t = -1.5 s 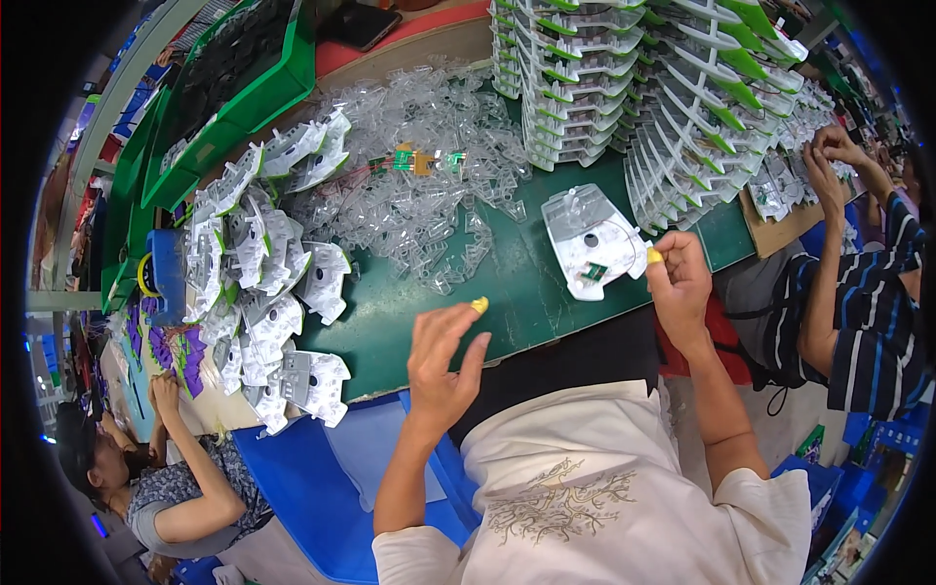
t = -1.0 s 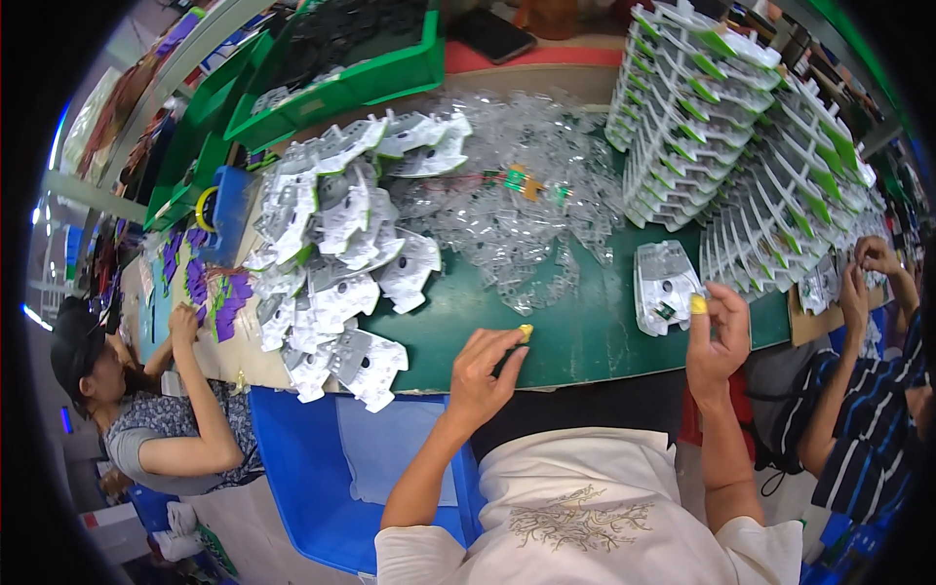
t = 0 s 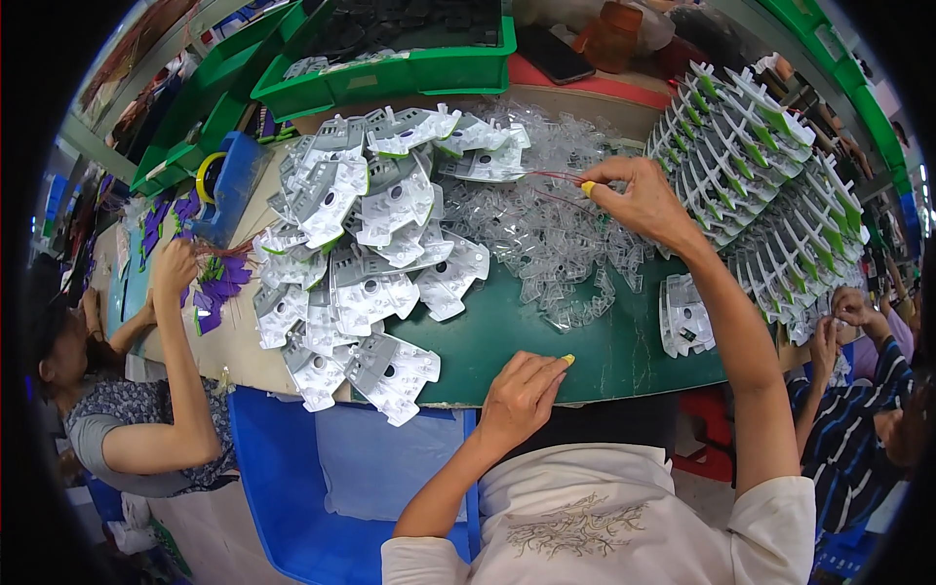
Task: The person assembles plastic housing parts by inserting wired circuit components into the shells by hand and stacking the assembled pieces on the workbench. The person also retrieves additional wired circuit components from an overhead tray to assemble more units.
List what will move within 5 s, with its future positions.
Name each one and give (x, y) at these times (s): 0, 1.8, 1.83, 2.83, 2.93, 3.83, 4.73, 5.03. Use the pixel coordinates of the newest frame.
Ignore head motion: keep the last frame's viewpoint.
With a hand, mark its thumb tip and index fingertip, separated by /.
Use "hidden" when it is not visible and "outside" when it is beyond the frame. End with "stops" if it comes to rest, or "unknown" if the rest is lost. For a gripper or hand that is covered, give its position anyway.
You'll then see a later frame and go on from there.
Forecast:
white and grey plastic housing shell: (392, 376) (392, 376) (392, 376) (392, 376) (392, 376) (514, 387) (562, 385) (562, 386)
left hand: (558, 377)/(565, 361) (547, 355)/(539, 335) (550, 355)/(541, 335) (534, 396)/(529, 375) (532, 395)/(527, 375) (505, 432)/(511, 413) (548, 431)/(553, 409) (546, 431)/(552, 411)
right hand: (595, 188)/(586, 178) (608, 372)/(588, 348) (600, 374)/(581, 349) (548, 397)/(544, 392) (550, 398)/(543, 392) (620, 378)/(617, 372) (577, 368)/(576, 356) (581, 364)/(582, 352)

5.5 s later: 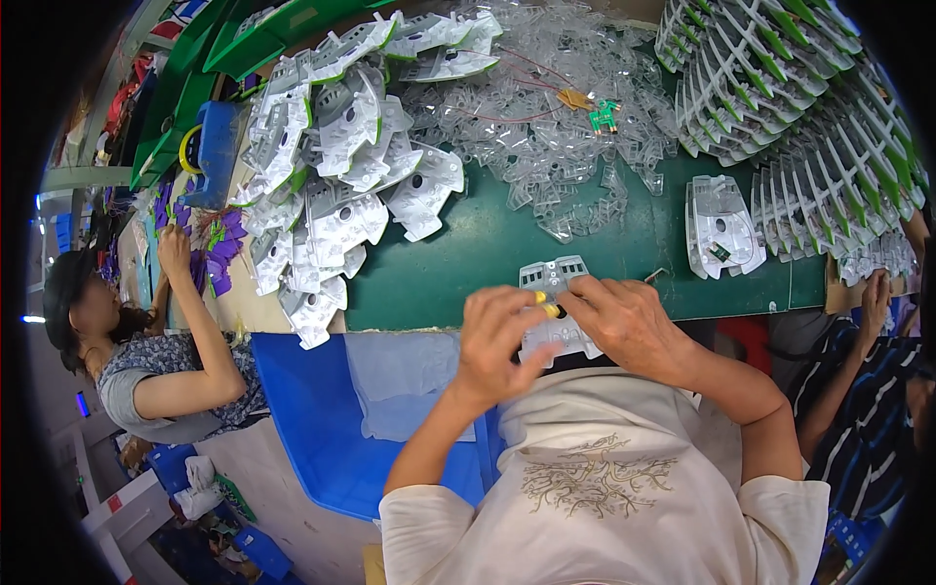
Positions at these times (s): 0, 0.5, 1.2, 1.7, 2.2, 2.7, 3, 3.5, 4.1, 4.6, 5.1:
white and grey plastic housing shell: (559, 304) (581, 307) (588, 307) (591, 301) (594, 304) (600, 304) (645, 298) (733, 229) stops
small green circuit board with wires: (632, 266) (655, 277) hidden hidden (598, 344) (587, 332) (641, 333) (730, 252) stops
small green circuit board with wires: hidden hidden hidden hidden hidden hidden (603, 118) (603, 118) (595, 179) (583, 250) (596, 263)
left hand: (557, 341)/(543, 316) (517, 284)/(534, 259) (553, 311)/(569, 289) (568, 304)/(568, 274) (571, 309)/(596, 259) (564, 302)/(591, 253) (528, 286)/(533, 262) (573, 293)/(576, 271) (577, 297)/(581, 279) (547, 249)/(539, 213) (581, 271)/(568, 247)
right hand: (586, 319)/(579, 304) (613, 318)/(589, 295) (610, 304)/(602, 291) (618, 323)/(611, 290) (636, 337)/(620, 320) (656, 322)/(657, 303) (692, 315)/(699, 302) (772, 271)/(785, 258) (554, 76)/(552, 62) (616, 258)/(604, 247) (607, 276)/(607, 261)

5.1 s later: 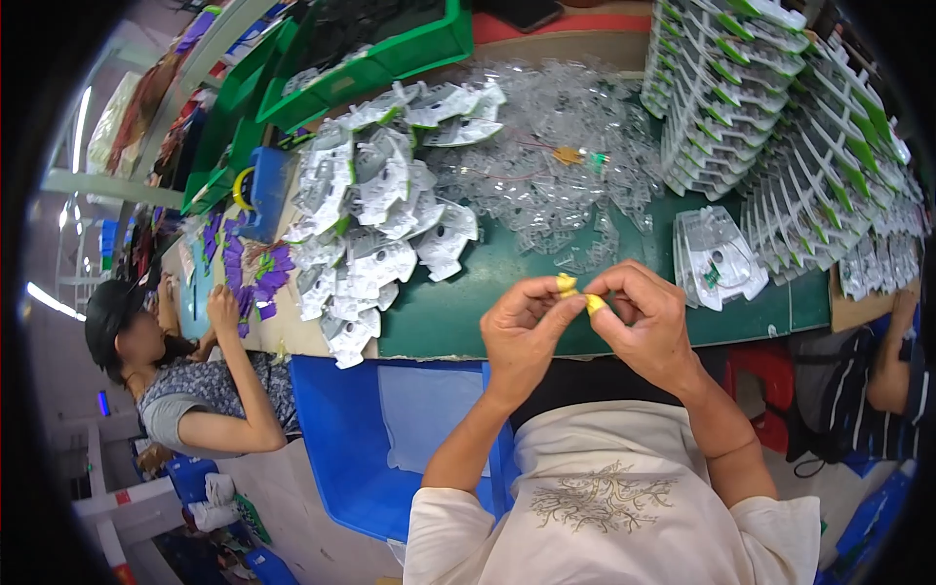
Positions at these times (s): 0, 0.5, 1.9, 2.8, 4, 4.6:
white and grey plastic housing shell: (325, 183) (325, 183) (559, 328) (583, 339) stops
small green circuit board with wires: (584, 294) (549, 314) (651, 303) hidden hidden hidden
left hand: (576, 304)/(564, 283) (540, 315)/(543, 284) (557, 295)/(556, 279) (558, 347)/(570, 329) (569, 336)/(567, 320) (571, 342)/(591, 301)
right hand: (596, 307)/(595, 294) (561, 319)/(552, 313) (590, 337)/(580, 325) (608, 339)/(594, 328) (614, 341)/(608, 325) (629, 364)/(608, 351)

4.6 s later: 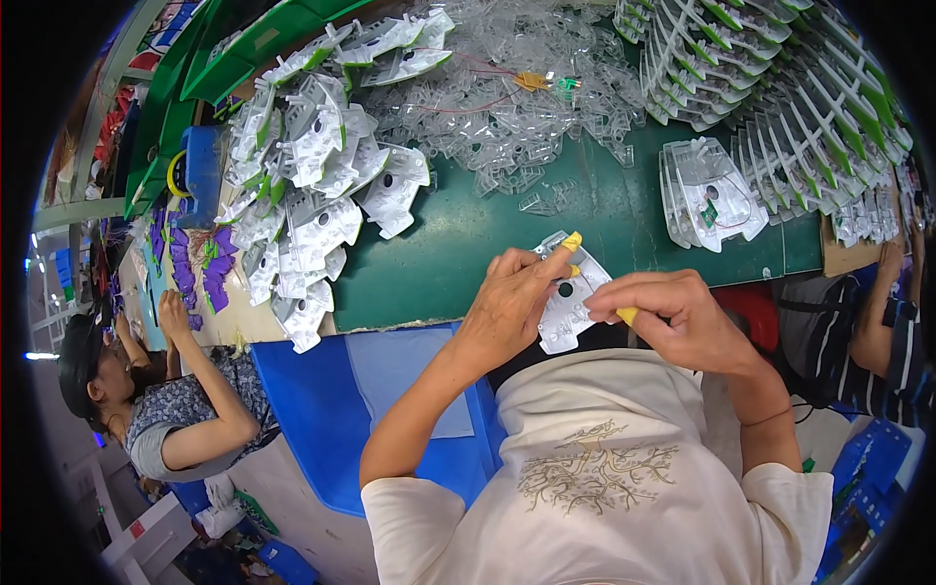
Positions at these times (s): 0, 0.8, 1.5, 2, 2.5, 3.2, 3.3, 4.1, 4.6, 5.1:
white and grey plastic housing shell: (566, 291) (573, 288) (708, 186) (684, 182) (785, 283) (858, 148) (858, 140) (858, 140) (858, 140) hidden
left hand: (550, 291)/(570, 243) (547, 285)/(558, 243) (546, 276)/(546, 262) (534, 268)/(538, 259) (524, 262)/(527, 254) (520, 262)/(523, 254) (521, 262)/(524, 255) (529, 266)/(533, 260) (522, 265)/(528, 261) (542, 260)/(548, 253)
right hand: (620, 313)/(597, 300) (623, 305)/(625, 281) (766, 223)/(773, 210) (713, 233)/(700, 228) (790, 317)/(778, 311) (835, 179)/(826, 184) (834, 178)/(825, 183) (847, 208)/(841, 200) (789, 196)/(788, 182) (814, 229)/(821, 212)

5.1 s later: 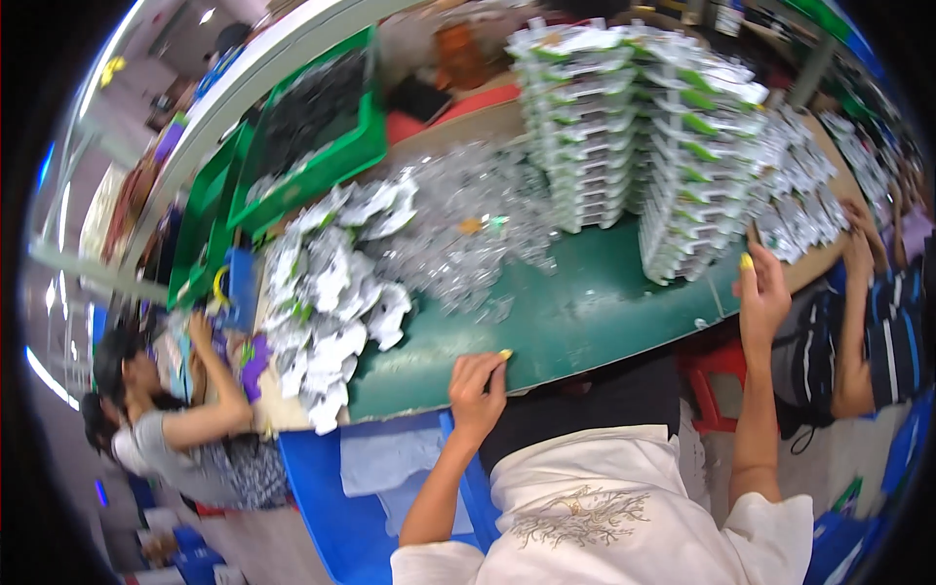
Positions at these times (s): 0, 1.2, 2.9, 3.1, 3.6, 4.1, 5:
white and grey plastic housing shell: (333, 272) (333, 272) (422, 330) (509, 371) (504, 374) (526, 378) (529, 376)
small green circuit board with wires: hidden (486, 321) (539, 316) (550, 322) (572, 332) hidden hidden
left hand: (498, 365)/(500, 359) (471, 339)/(464, 318) (441, 362)/(436, 344) (527, 409)/(519, 389) (484, 360)/(480, 348) (475, 357)/(475, 344) (523, 387)/(520, 368)
right hand: (739, 265)/(742, 246) (523, 327)/(515, 315) (557, 323)/(552, 319) (545, 364)/(539, 356) (538, 376)/(528, 369) (559, 377)/(540, 366) (552, 367)/(542, 359)

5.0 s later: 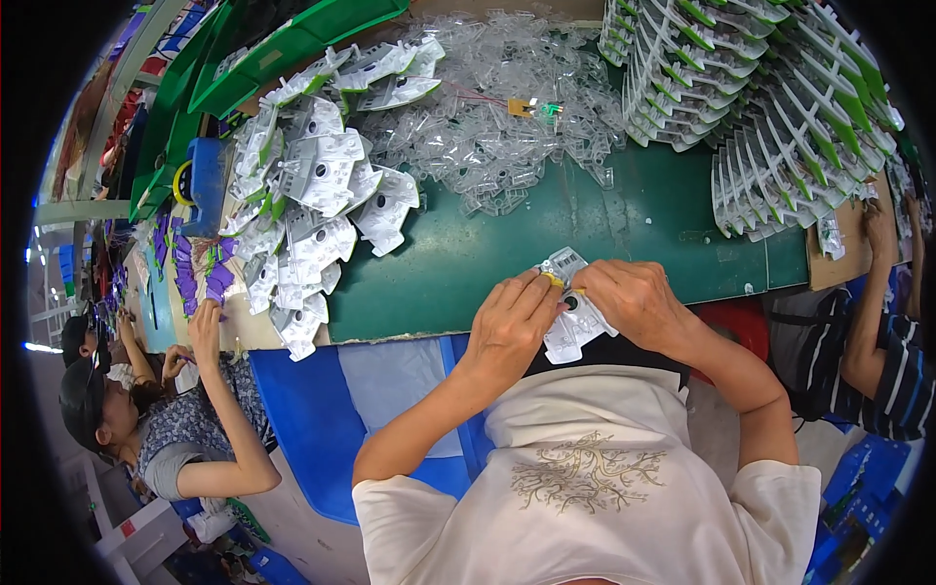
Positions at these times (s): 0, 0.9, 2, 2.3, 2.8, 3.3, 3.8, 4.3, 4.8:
white and grey plastic housing shell: (572, 304) (577, 304) (767, 294) (777, 262) (789, 267) stops
small green circuit board with wires: hidden (605, 349) (757, 307) (768, 273) (785, 278) stops
small circuit board with red wires: (518, 107) (518, 107) (518, 107) (518, 107) (518, 107) (548, 129) (566, 241) (551, 252) (540, 271)
left hand: (552, 311)/(556, 289) (552, 304)/(586, 263) (575, 292)/(583, 261) (574, 299)/(579, 268) (583, 295)/(590, 274) (573, 298)/(572, 275) (522, 255)/(520, 230) (540, 263)/(532, 247) (524, 279)/(530, 269)
right hand: (592, 294)/(584, 284) (628, 326)/(606, 318) (786, 326)/(791, 319) (801, 302)/(808, 290) (531, 144)/(529, 127) (565, 153)/(561, 145) (604, 252)/(600, 244) (566, 264)/(561, 248) (547, 280)/(540, 277)

